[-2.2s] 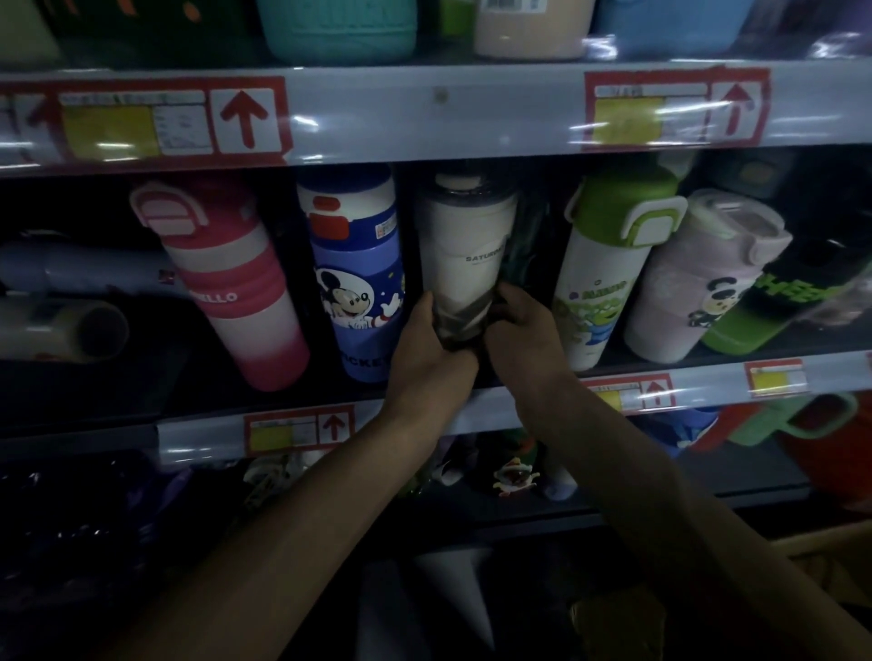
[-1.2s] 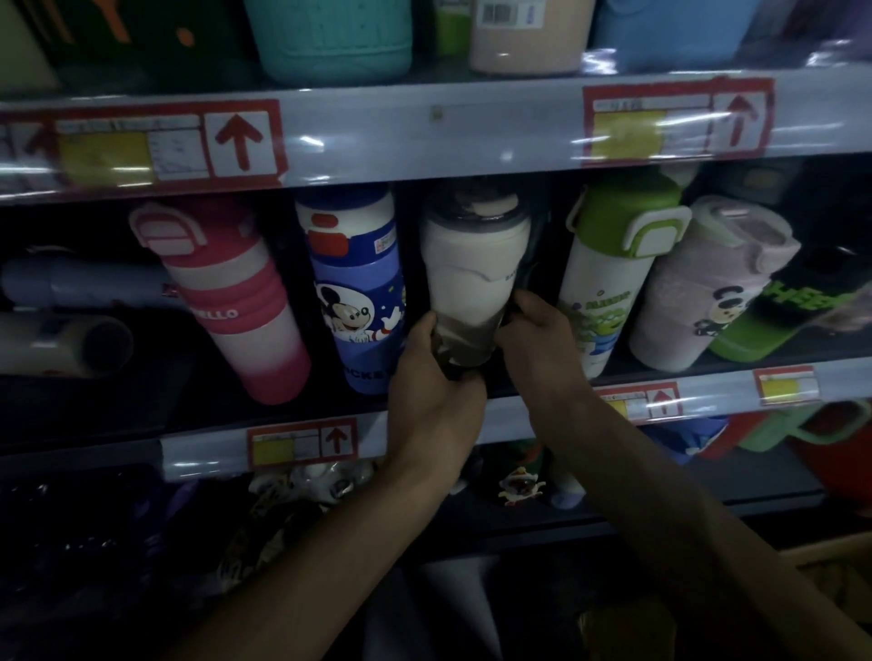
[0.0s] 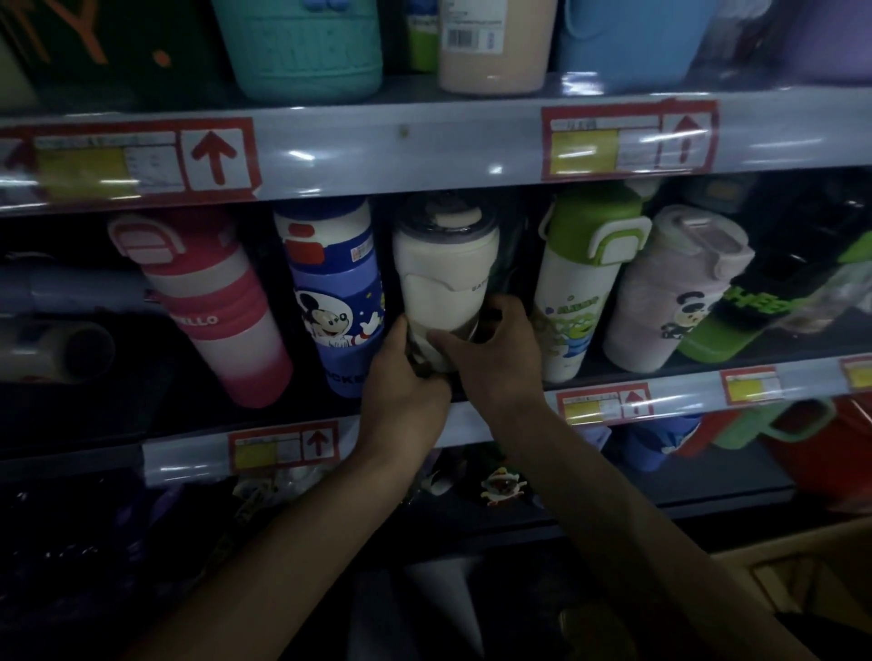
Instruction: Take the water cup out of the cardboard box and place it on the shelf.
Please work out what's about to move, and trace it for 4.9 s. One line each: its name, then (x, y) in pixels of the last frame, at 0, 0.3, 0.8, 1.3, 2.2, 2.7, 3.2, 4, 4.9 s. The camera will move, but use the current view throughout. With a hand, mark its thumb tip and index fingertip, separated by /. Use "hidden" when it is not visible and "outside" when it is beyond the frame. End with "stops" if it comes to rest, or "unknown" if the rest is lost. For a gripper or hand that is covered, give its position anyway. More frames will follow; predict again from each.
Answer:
white alien bottle with green lid: (580, 282) (580, 282) (581, 287) (555, 278) (530, 269) stops
left hand: (433, 373)/(439, 324) (432, 369)/(424, 341) (535, 358)/(529, 314) (533, 364)/(553, 318) (532, 347)/(528, 297) (533, 352)/(530, 325) (536, 348)/(538, 337) (603, 361)/(611, 309) (640, 334)/(621, 304)
right hand: (430, 333)/(474, 304) (470, 365)/(466, 332) (557, 333)/(594, 336) (540, 327)/(584, 309) (540, 328)/(551, 307) (539, 336)/(546, 306) (546, 341)/(547, 311) (680, 335)/(706, 316) (649, 319)/(694, 308)

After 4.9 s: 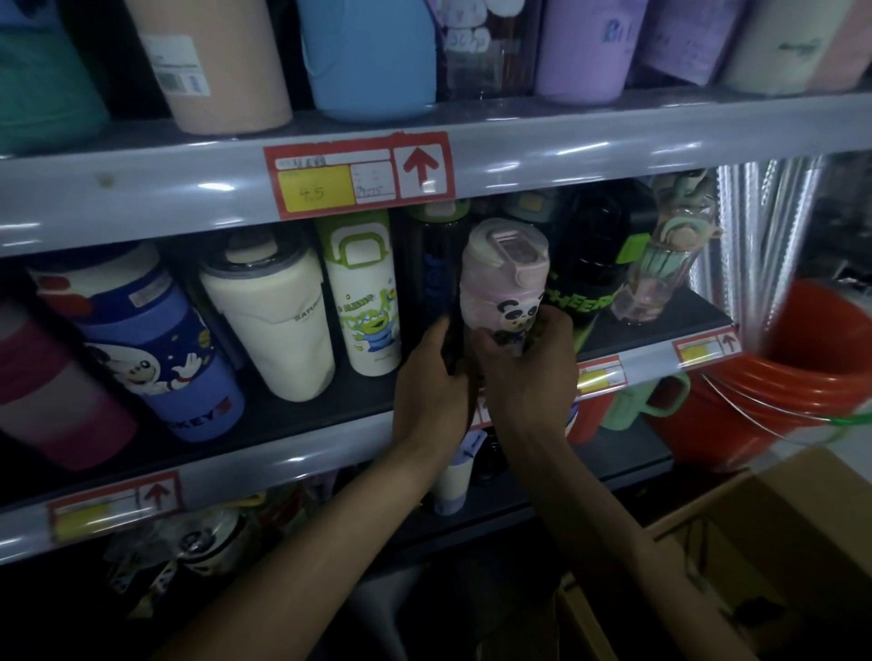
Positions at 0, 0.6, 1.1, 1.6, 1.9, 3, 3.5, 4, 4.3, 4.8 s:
white alien bottle with green lid: (365, 293) (365, 293) (361, 286) (355, 283) (344, 284) stops
pale pink panda bottle: (503, 293) (505, 294) (505, 294) (505, 294) (505, 294) (489, 294) (424, 295) (387, 309) (396, 306) (397, 308)
left hand: (475, 343)/(462, 315) (363, 368)/(367, 363) (315, 408)/(325, 372) (312, 398)/(325, 363) (357, 386)/(376, 350) (462, 381)/(466, 326) (390, 396)/(405, 324) (363, 388)/(375, 335) (366, 389)/(386, 330) (384, 377)/(397, 336)
right hand: (477, 329)/(519, 314) (409, 356)/(425, 351) (362, 350)/(391, 340) (359, 350)/(385, 339) (416, 361)/(416, 341) (473, 315)/(495, 303) (403, 322)/(458, 294) (355, 330)/(423, 307) (372, 324)/(432, 303) (370, 324)/(421, 299)

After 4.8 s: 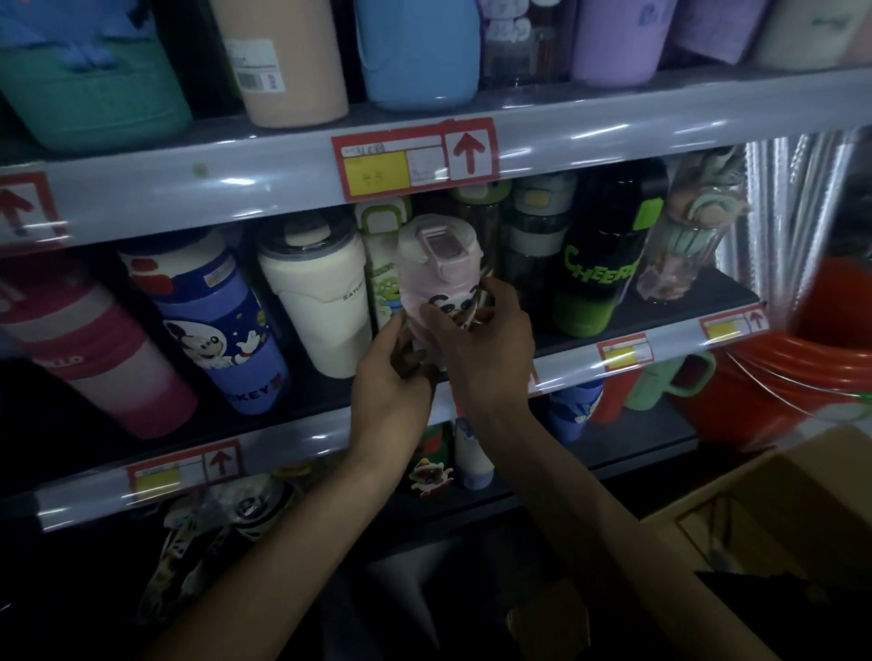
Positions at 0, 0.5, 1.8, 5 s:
pale pink panda bottle: (439, 286) (445, 268) stops
black and green Cheers bottle: (606, 249) (606, 249) (629, 254) (493, 360)
clear bottle with gray-green band: (535, 238) (535, 238) (535, 238) (560, 235)
left hand: (426, 352)/(441, 312) (443, 342)/(458, 321) (597, 312)/(589, 274) (522, 398)/(506, 374)
right hand: (417, 299)/(460, 278) (517, 315)/(532, 290) (591, 311)/(631, 273) (533, 283)/(564, 281)

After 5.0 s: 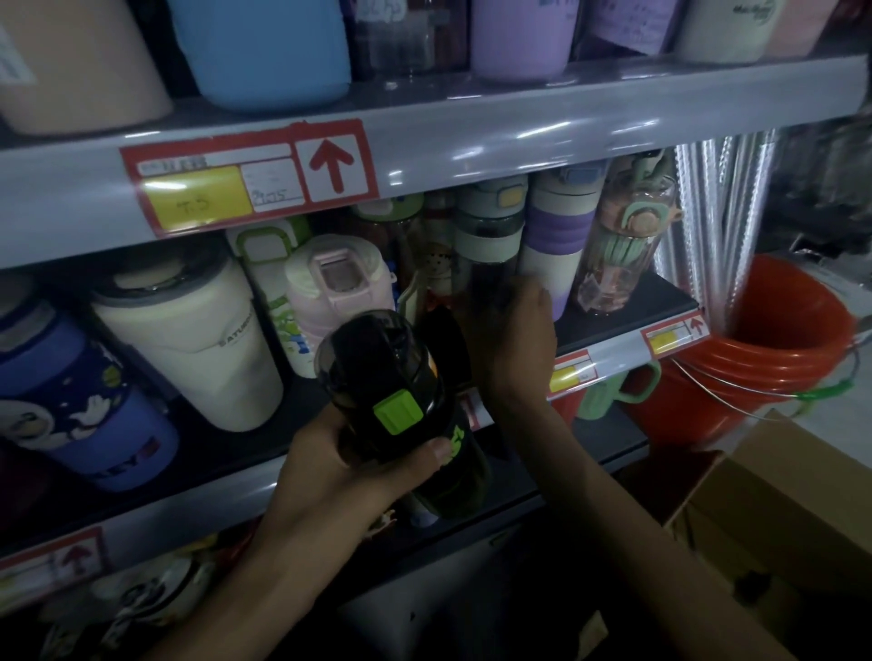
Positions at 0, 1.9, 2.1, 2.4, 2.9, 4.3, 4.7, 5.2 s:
black and green Cheers bottle: (405, 413) hidden (371, 411) (370, 413) (362, 427) (477, 282) (483, 272) (482, 273)
dark translucent bottle with green lid: (399, 256) (414, 269) (420, 264) (421, 263) (422, 269) (409, 256) stops
clear bottle with gray-green band: (486, 249) (522, 228) stops
right hand: (463, 304)/(496, 299) (397, 330)/(441, 312) (400, 330)/(443, 313) (405, 327)/(447, 308) (431, 334)/(454, 307) (484, 349)/(495, 324) (487, 328)/(488, 303) (478, 325)/(487, 300)

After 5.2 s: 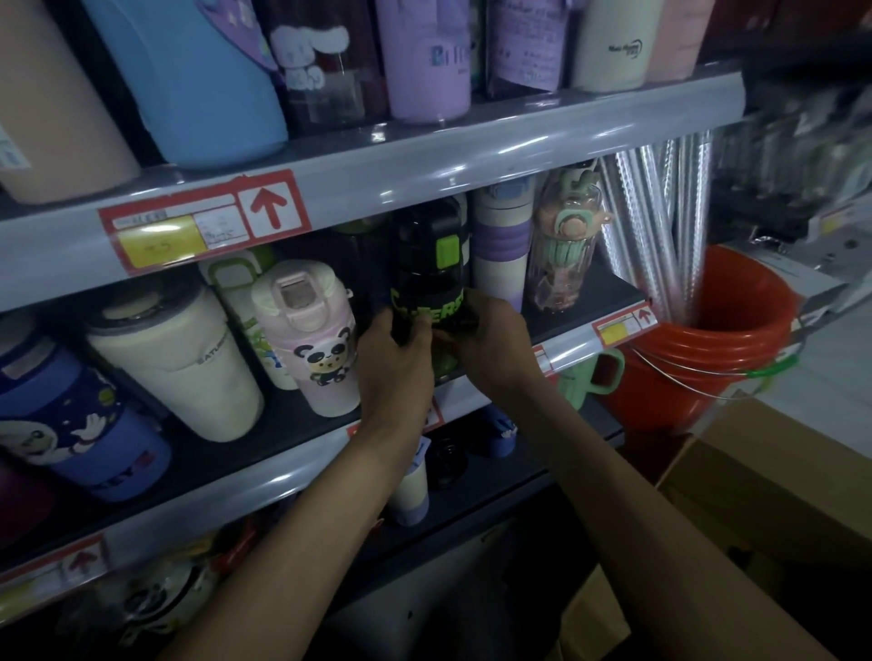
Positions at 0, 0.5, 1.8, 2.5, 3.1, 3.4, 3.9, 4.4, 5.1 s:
left hand: (419, 309)/(422, 317) (427, 335)/(418, 308) (504, 289)/(477, 262) (526, 298)/(499, 268) (514, 320)/(486, 273) (522, 325)/(499, 273) (527, 323)/(537, 282) (566, 328)/(542, 269) (569, 322)/(544, 267)
right hand: (431, 329)/(440, 307) (433, 338)/(441, 314) (520, 315)/(514, 278) (518, 306)/(512, 271) (522, 310)/(513, 278) (525, 308)/(514, 271) (584, 306)/(577, 274) (588, 314)/(583, 271) (586, 296)/(586, 268)

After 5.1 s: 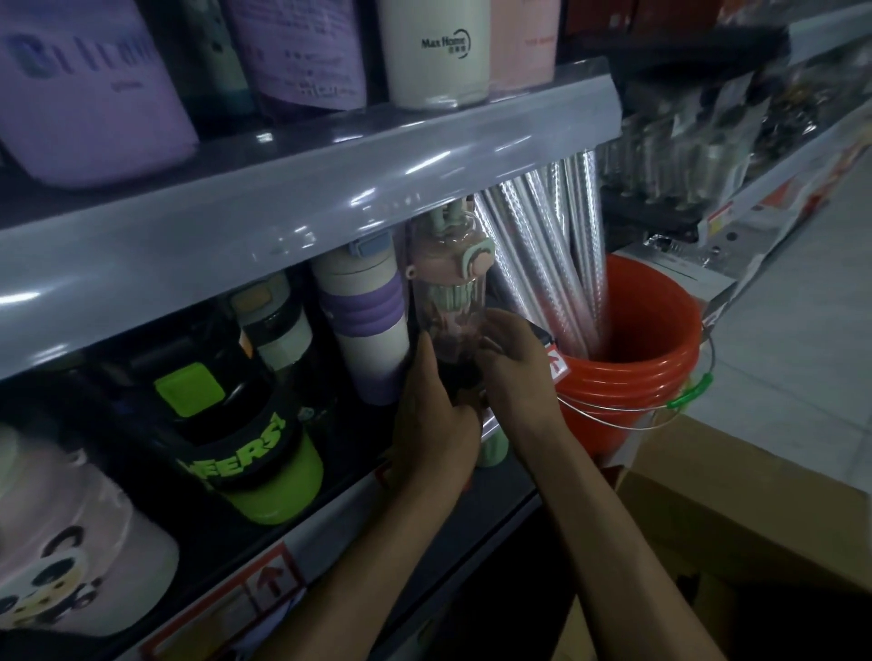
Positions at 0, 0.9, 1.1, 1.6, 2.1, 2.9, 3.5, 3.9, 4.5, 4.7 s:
pale pink panda bottle: (65, 545) (65, 545) (65, 545) (65, 545) (65, 545) outside outside stops
black and green Cheers bottle: (218, 420) (218, 420) (218, 420) (203, 441) (187, 459) stops
left hand: (463, 395)/(423, 326) (415, 461)/(412, 373) (308, 527)/(313, 485) (211, 539)/(213, 469) outside/(140, 571) outside outside outside outside unknown
right hand: (479, 359)/(477, 318) (443, 352)/(448, 320) (374, 400)/(370, 355) (275, 489)/(256, 432) (238, 528)/(256, 487) (31, 647)/outside outside outside outside outside

